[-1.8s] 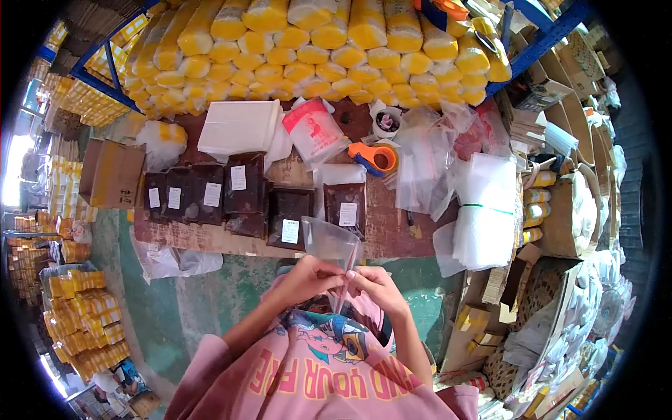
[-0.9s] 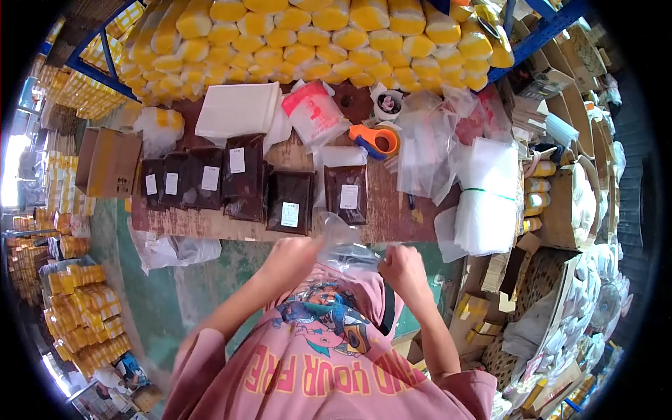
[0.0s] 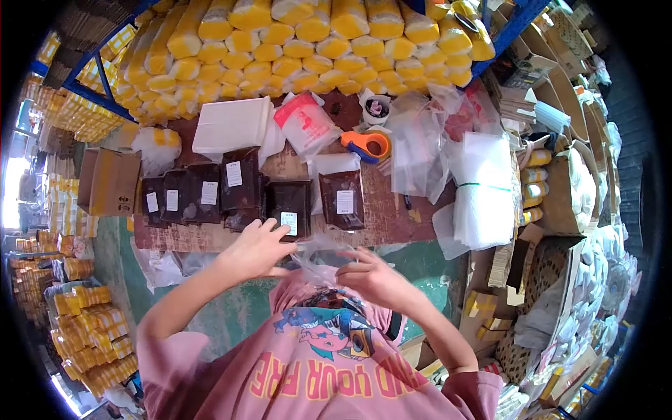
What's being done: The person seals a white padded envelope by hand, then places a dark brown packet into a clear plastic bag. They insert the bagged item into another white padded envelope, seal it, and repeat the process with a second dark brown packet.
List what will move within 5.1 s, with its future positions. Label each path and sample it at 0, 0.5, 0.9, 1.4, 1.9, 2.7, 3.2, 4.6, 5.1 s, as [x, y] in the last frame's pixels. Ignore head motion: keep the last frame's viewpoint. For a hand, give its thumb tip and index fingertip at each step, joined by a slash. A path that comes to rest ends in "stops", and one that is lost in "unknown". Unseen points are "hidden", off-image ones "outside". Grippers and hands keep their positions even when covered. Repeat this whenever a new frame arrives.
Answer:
clear zip plastic bag: [318, 262] [354, 259] [397, 187] [370, 204] [345, 272] [350, 238] [355, 246] [353, 249] [347, 253]
dark brown labelled packet: [342, 198] [342, 198] [342, 198] [342, 198] [342, 198] [342, 198] [348, 204] [353, 219] [350, 223]
left hand: [284, 266]/[288, 252] [342, 274]/[346, 265] [341, 174]/[346, 171] [314, 248]/[312, 248] [317, 287]/[314, 282] [333, 219]/[328, 222] [349, 230]/[345, 230] [332, 242]/[327, 228] [326, 235]/[326, 239]
right hand: [350, 288]/[342, 280] [418, 258]/[411, 252] [460, 180]/[459, 173] [389, 266]/[387, 264] [375, 300]/[373, 295] [366, 234]/[366, 232] [372, 236]/[374, 239] [378, 230]/[377, 235] [372, 232]/[372, 236]

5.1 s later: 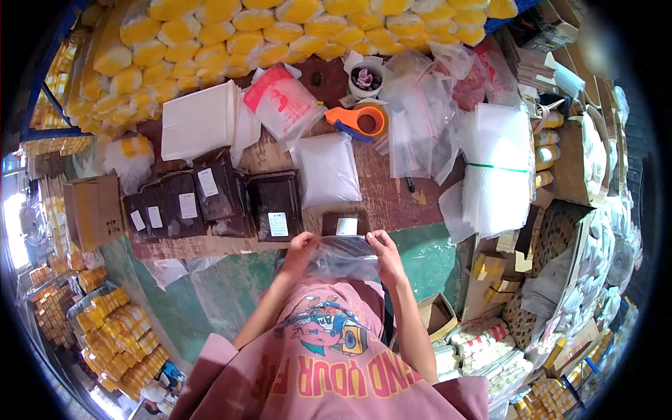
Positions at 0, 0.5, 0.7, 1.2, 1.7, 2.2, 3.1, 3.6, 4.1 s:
clear zip plastic bag: [343, 258] [356, 257] [361, 254] [353, 259] [322, 269] [311, 296] [317, 225] [319, 218] [320, 227]
dark brown labelled packet: [344, 226] [350, 228] [352, 229] [344, 222] [318, 235] [305, 278] [319, 234] [321, 224] [319, 232]
left hand: [318, 239]/[320, 242] [332, 220]/[327, 211] [339, 225]/[326, 212] [344, 257]/[342, 240] [319, 286]/[312, 245] [299, 314]/[275, 269] [303, 218]/[306, 214] [306, 224]/[311, 215] [292, 228]/[299, 222]
right hand: [369, 234]/[370, 238] [367, 221]/[367, 225] [360, 214]/[358, 217] [369, 223]/[378, 198] [332, 281]/[334, 253] [317, 306]/[323, 251] [334, 226]/[340, 224] [342, 209]/[340, 208] [345, 235]/[342, 226]

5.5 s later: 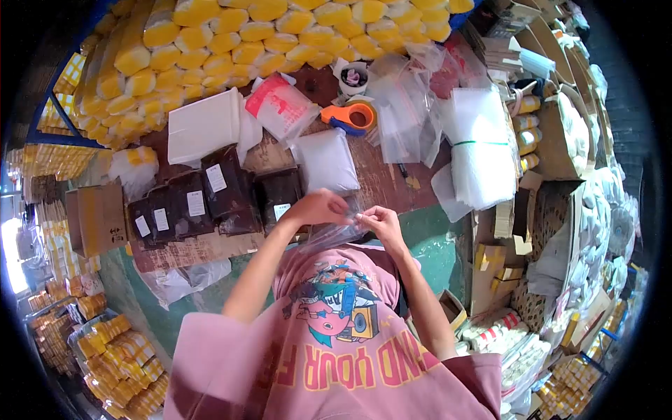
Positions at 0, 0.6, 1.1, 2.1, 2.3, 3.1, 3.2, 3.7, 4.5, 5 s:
clear zip plastic bag: [334, 229] [334, 236] [326, 213] [328, 200] [328, 203] [328, 205] [329, 203] [327, 203] [321, 184] [331, 186]
dark brown labelled packet: [334, 227] [334, 232] [327, 218] [327, 205] [325, 207] [327, 208] [327, 208] [326, 207] [321, 190] [333, 194]
left hand: [346, 222]/[344, 207] [349, 237]/[348, 233] [343, 203]/[342, 203] [349, 189]/[348, 187] [350, 187]/[349, 183] [343, 189]/[337, 184] [336, 191]/[331, 189] [304, 207]/[302, 208] [311, 203]/[309, 189] [318, 179]/[317, 182]
right hand: [360, 217]/[360, 218] [360, 231]/[358, 230] [356, 196]/[353, 200] [359, 185]/[355, 186] [361, 183]/[357, 185] [355, 184]/[355, 186] [355, 181]/[354, 184] [353, 181]/[352, 184] [355, 171]/[348, 172] [349, 166]/[345, 168]

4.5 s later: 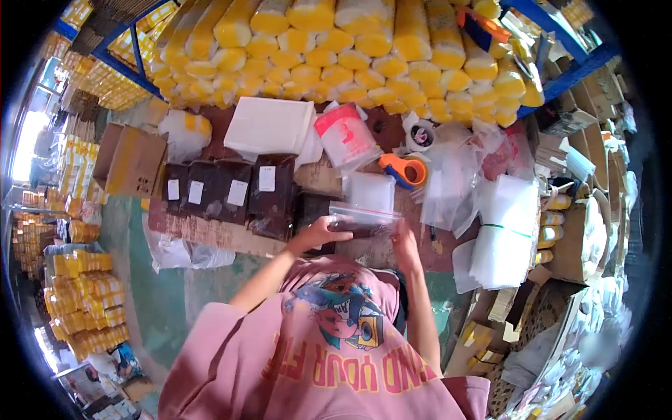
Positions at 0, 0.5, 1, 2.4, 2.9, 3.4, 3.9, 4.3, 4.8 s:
clear zip plastic bag: [363, 223] [375, 229] [374, 254] [362, 252] [378, 260] [384, 258] [365, 286] [363, 293] [351, 289]
dark brown labelled packet: [361, 228] [374, 235] [370, 266] [359, 258] [373, 267] [377, 268] [364, 298] [363, 304] [352, 301]
white padded envelope: [269, 127] [269, 127] [269, 127] [269, 127] [268, 125] [336, 135] [387, 190] [364, 182] [360, 169]
left hand: [350, 236]/[351, 223] [367, 218]/[363, 220] [357, 205]/[366, 215] [336, 198]/[342, 207] [289, 137]/[286, 120] [326, 161]/[340, 150] [376, 208]/[386, 202] [354, 179]/[355, 163] [344, 188]/[349, 170]
right hand: [398, 221]/[391, 220] [396, 216]/[392, 216] [402, 232]/[384, 230] [357, 280]/[362, 261] [372, 291]/[373, 265] [393, 287]/[386, 258] [376, 305]/[371, 278] [382, 320]/[373, 283] [371, 318]/[364, 283]

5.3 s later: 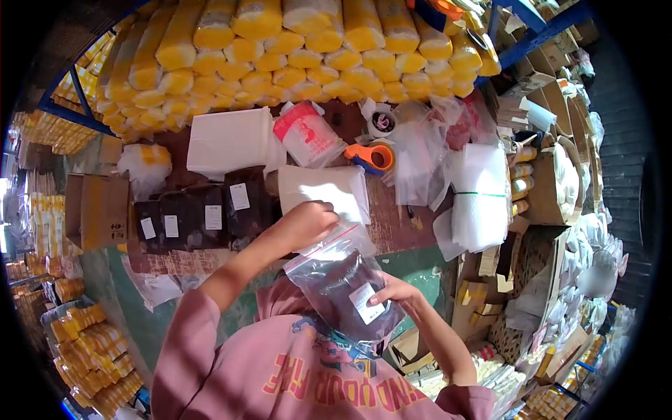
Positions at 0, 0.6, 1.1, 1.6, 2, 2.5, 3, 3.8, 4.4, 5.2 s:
clear zip plastic bag: [344, 286] [355, 288] [360, 277] [362, 266] [356, 268] [355, 265] [348, 266] [356, 273] [359, 279] [351, 255]
dark brown labelled packet: [354, 296] [356, 291] [360, 279] [363, 268] [356, 269] [355, 267] [348, 269] [356, 273] [359, 277] [351, 253]
white padded envelope: [323, 197] [316, 195] [344, 183] [337, 177] [327, 178] [332, 171] [356, 169] [353, 209] [366, 210] [353, 225]
left hand: [331, 229]/[334, 224] [322, 246]/[327, 244] [318, 231]/[318, 214] [319, 235]/[318, 219] [323, 237]/[322, 226] [333, 246]/[331, 240] [343, 238]/[329, 206] [348, 250]/[328, 220] [352, 247]/[348, 237] [343, 234]/[348, 235]
right hand: [370, 306]/[350, 283] [367, 292]/[356, 277] [371, 288]/[364, 265] [374, 277]/[367, 253] [365, 275]/[362, 258] [366, 277]/[354, 254] [359, 277]/[348, 257] [385, 224]/[366, 226] [386, 244]/[371, 242] [367, 237]/[355, 243]

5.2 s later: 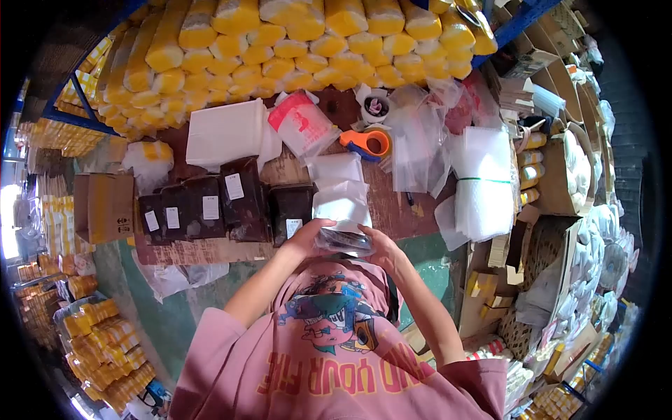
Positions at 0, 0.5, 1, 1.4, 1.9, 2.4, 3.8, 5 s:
white padded envelope: [341, 211] [346, 230] [349, 248] [349, 253] [350, 259] [351, 254] [377, 248] [382, 247]
filled white padded envelope: [337, 169] [337, 169] [337, 169] [337, 169] [337, 169] [337, 169] [334, 162] [376, 168]
left hand: [332, 221]/[340, 222] [339, 235]/[342, 236] [335, 251]/[339, 251] [321, 259]/[316, 250] [327, 276]/[339, 255] [351, 266]/[353, 263] [336, 186]/[330, 180] [363, 199]/[364, 196]
right hand: [360, 225]/[349, 230] [365, 233]/[361, 245] [368, 254]/[365, 257] [372, 263]/[373, 273] [381, 276]/[379, 268] [381, 268]/[377, 266] [413, 245]/[420, 247] [410, 237]/[420, 232]

